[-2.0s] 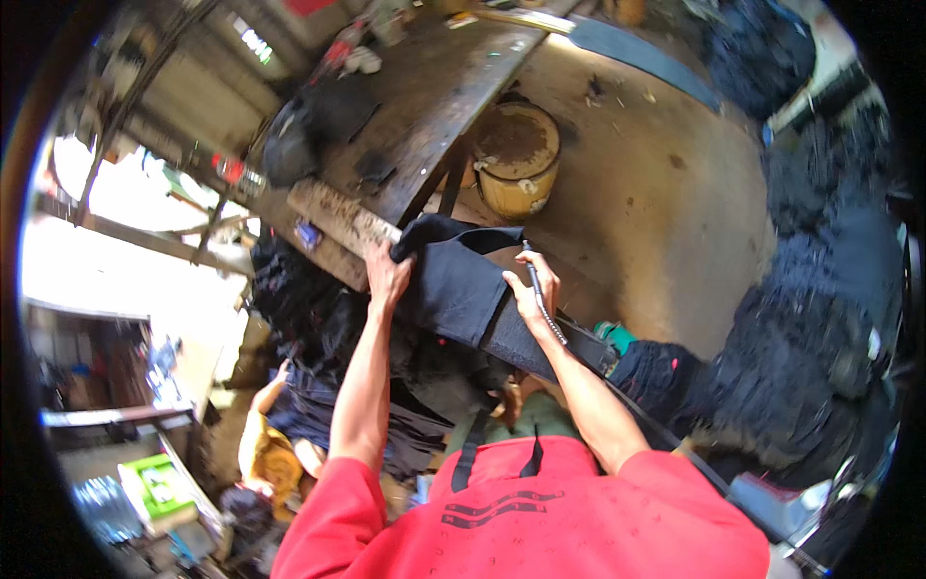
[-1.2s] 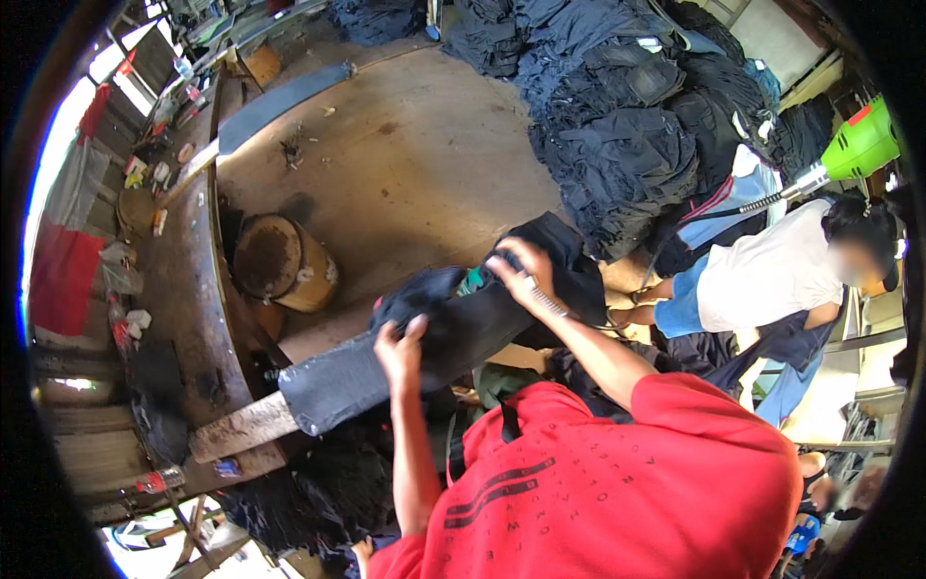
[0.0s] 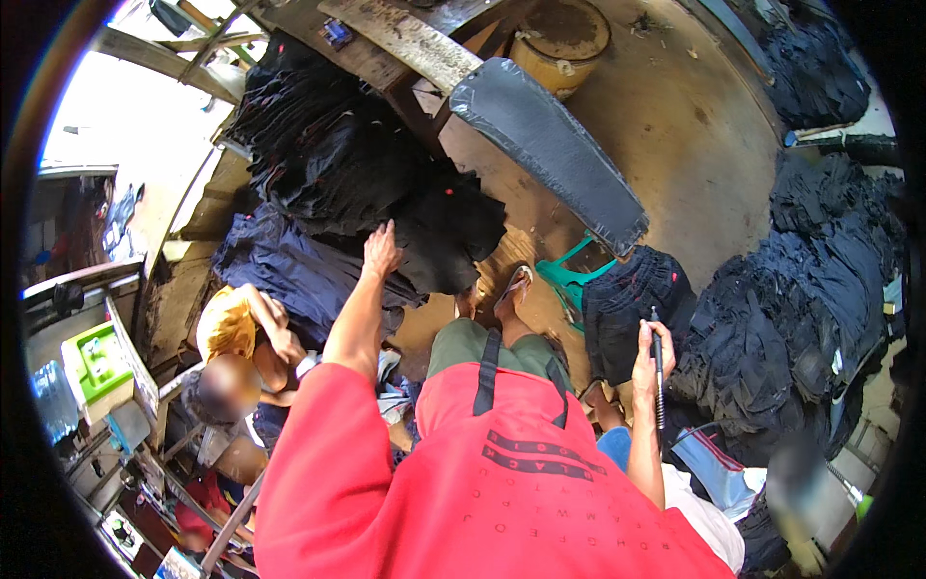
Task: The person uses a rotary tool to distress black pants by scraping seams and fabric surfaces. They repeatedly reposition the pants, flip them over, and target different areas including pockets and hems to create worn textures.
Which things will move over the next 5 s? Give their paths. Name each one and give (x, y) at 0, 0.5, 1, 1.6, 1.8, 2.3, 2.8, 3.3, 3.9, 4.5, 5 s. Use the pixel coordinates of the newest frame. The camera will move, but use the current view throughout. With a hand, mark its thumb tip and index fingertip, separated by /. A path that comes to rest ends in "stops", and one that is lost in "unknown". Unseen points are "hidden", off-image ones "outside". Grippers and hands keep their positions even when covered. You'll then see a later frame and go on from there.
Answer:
rotary tool handpiece: (657, 352) (641, 351) (671, 339) (607, 222) (613, 205) (618, 193) (615, 180) (587, 171) stops
black shorts with red tag: (634, 307) (634, 307) (626, 306) (563, 207) (538, 183) (538, 177) (546, 191) (561, 188) stops
left hand: (401, 251)/(390, 219) (455, 324)/(455, 303) (638, 284)/(653, 266) (552, 123)/(577, 124) (510, 86)/(541, 68) (502, 128)/(512, 90) (554, 156)/(552, 109) (551, 152)/(548, 106) (552, 152)/(545, 104) stops
right hand: (647, 327)/(648, 325) (644, 302)/(666, 309) (664, 320)/(678, 317) (576, 204)/(608, 197) (588, 197)/(613, 186) (582, 180)/(609, 161) (605, 170)/(612, 152) (580, 168)/(578, 147) stops

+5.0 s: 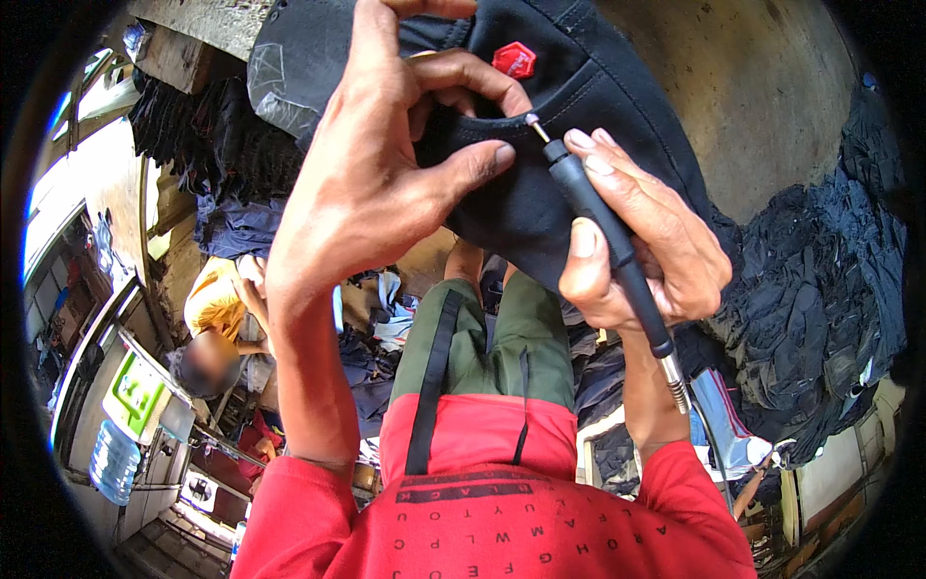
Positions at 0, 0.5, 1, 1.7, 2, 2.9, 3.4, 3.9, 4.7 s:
rotary tool handpiece: (609, 236) (614, 230) (622, 227) (633, 219) (642, 216) (641, 217) (628, 230) (609, 239) (708, 241)
black shorts with red tag: (572, 138) (573, 134) (578, 132) (578, 136) (583, 136) (572, 138) (567, 149) (570, 142) (596, 180)
left hand: (519, 156)/(469, 13) (523, 158)/(455, 11) (522, 159)/(452, 12) (520, 161)/(461, 8) (512, 157)/(471, 14) (512, 157)/(479, 21) (529, 158)/(472, 10) (523, 159)/(478, 9) (546, 176)/(520, 116)
right hand: (594, 211)/(599, 144) (598, 207)/(604, 141) (604, 202)/(613, 138) (613, 187)/(630, 128) (620, 179)/(637, 129) (617, 177)/(635, 130) (607, 198)/(615, 142) (589, 204)/(591, 147) (655, 183)/(709, 168)

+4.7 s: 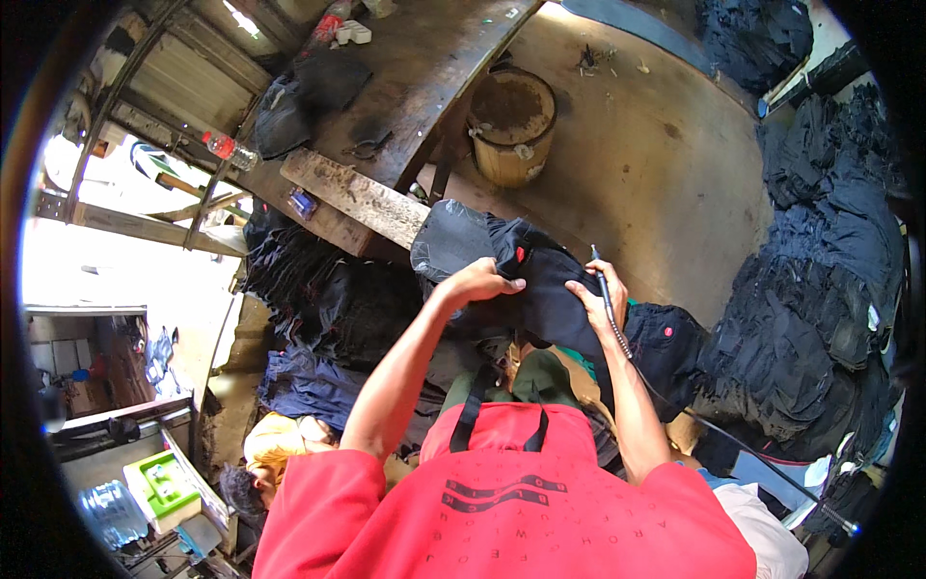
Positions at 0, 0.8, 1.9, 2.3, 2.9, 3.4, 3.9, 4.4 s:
rotary tool handpiece: (605, 294) (521, 222) (584, 258) (500, 234) (479, 236) (485, 240) (486, 231) (482, 227)
black shorts with red tag: (547, 289) (459, 248) (479, 265) (459, 257) (446, 248) stops
left hand: (526, 291)/(514, 276) (450, 199)/(428, 180) (479, 236)/(454, 199) (448, 203)/(438, 195) (444, 205)/(438, 199) (443, 205)/(436, 198) (441, 202)/(432, 190) (442, 201)/(431, 198)
right hand: (569, 281)/(590, 264) (495, 212)/(508, 201) (548, 254)/(560, 242) (486, 230)/(486, 215) (470, 234)/(463, 217) (481, 237)/(472, 222) (481, 229)/(473, 214) (475, 224)/(467, 209)

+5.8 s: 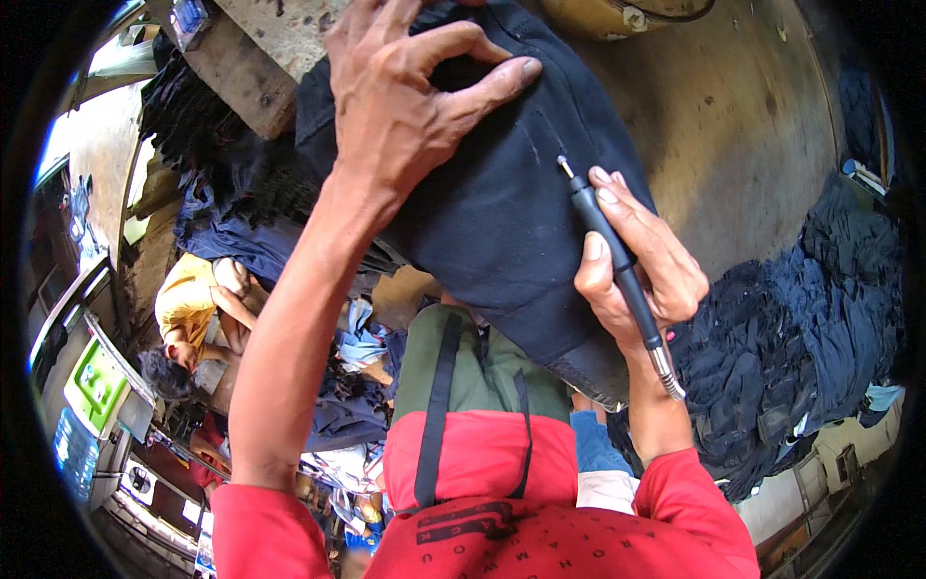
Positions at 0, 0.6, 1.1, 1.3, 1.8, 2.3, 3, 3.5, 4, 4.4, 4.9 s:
rotary tool handpiece: (615, 256) (614, 252) (580, 242) (584, 251) (596, 273) (587, 235) (607, 256) (607, 260) (602, 273) (610, 268) (579, 356)
black shorts with red tag: (492, 195) (487, 198) (483, 198) (481, 198) (486, 203) (486, 195) (492, 215) (485, 203) (488, 201) (486, 205) (476, 204)
right hand: (601, 226)/(603, 187) (598, 220)/(603, 180) (560, 213)/(562, 176) (568, 222)/(568, 185) (579, 245)/(581, 210) (564, 208)/(567, 171) (591, 225)/(591, 184) (590, 229)/(594, 188) (596, 246)/(591, 208) (594, 240)/(596, 200) (557, 336)/(564, 306)

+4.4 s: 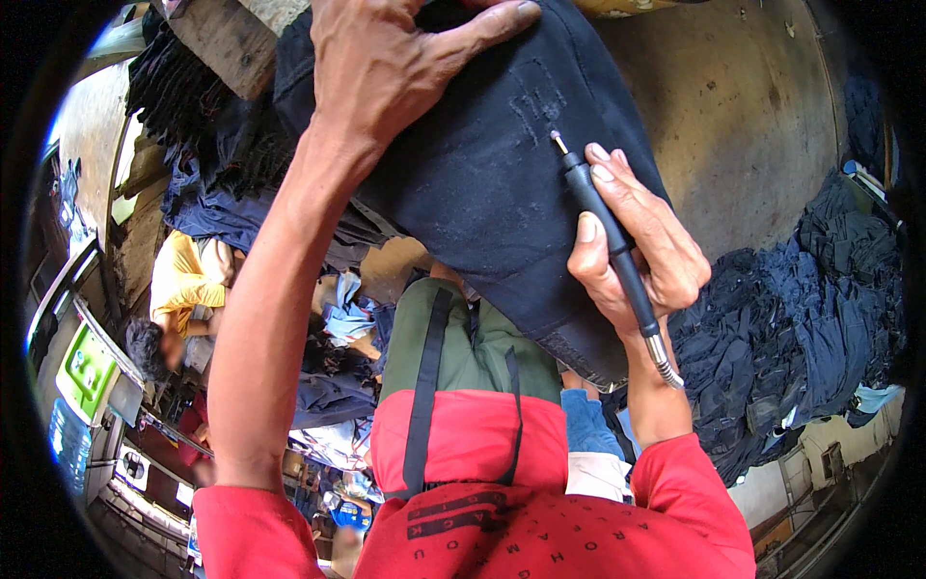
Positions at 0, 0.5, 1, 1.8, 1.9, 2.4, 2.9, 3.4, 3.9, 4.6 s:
rotary tool handpiece: (612, 237) (575, 333) (523, 306) (534, 335) (537, 338) (541, 328) (550, 341) (684, 298) (685, 231) (684, 322)
black shorts with red tag: (477, 166) (467, 166) (480, 146) (490, 164) (489, 162) (488, 167) (488, 166) (459, 176) (465, 167) (487, 211)
left hand: (509, 24)/(483, 9) (543, 28)/outside outside outside outside outside outside outside (523, 293)/(504, 247) (525, 314)/(504, 272)
right hand: (596, 207)/(599, 163) (552, 310)/(560, 278) (505, 276)/(504, 248) (522, 305)/(523, 278) (524, 304)/(525, 277) (530, 299)/(529, 271) (540, 312)/(538, 287) (634, 253)/(689, 229) (641, 214)/(656, 194) (669, 278)/(682, 262)

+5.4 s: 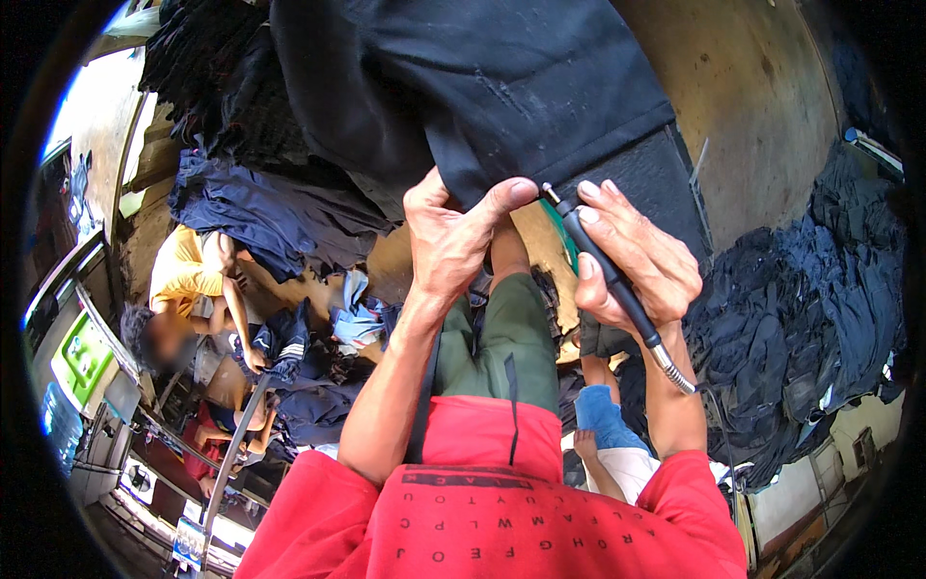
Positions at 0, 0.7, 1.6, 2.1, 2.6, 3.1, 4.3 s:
rotary tool handpiece: (608, 271) (619, 263) (626, 257) (639, 255) (638, 254) (650, 247) (676, 230)
left hand: (528, 188)/(514, 169) (524, 189)/(511, 173) (516, 184)/(499, 182) (514, 179)/(505, 159) (513, 183)/(506, 167) (506, 182)/(502, 163) (501, 181)/(498, 167)
right hand: (592, 241)/(587, 211) (606, 234)/(609, 196) (619, 233)/(618, 189) (630, 226)/(631, 190) (621, 227)/(625, 193) (639, 222)/(643, 181) (665, 199)/(678, 166)

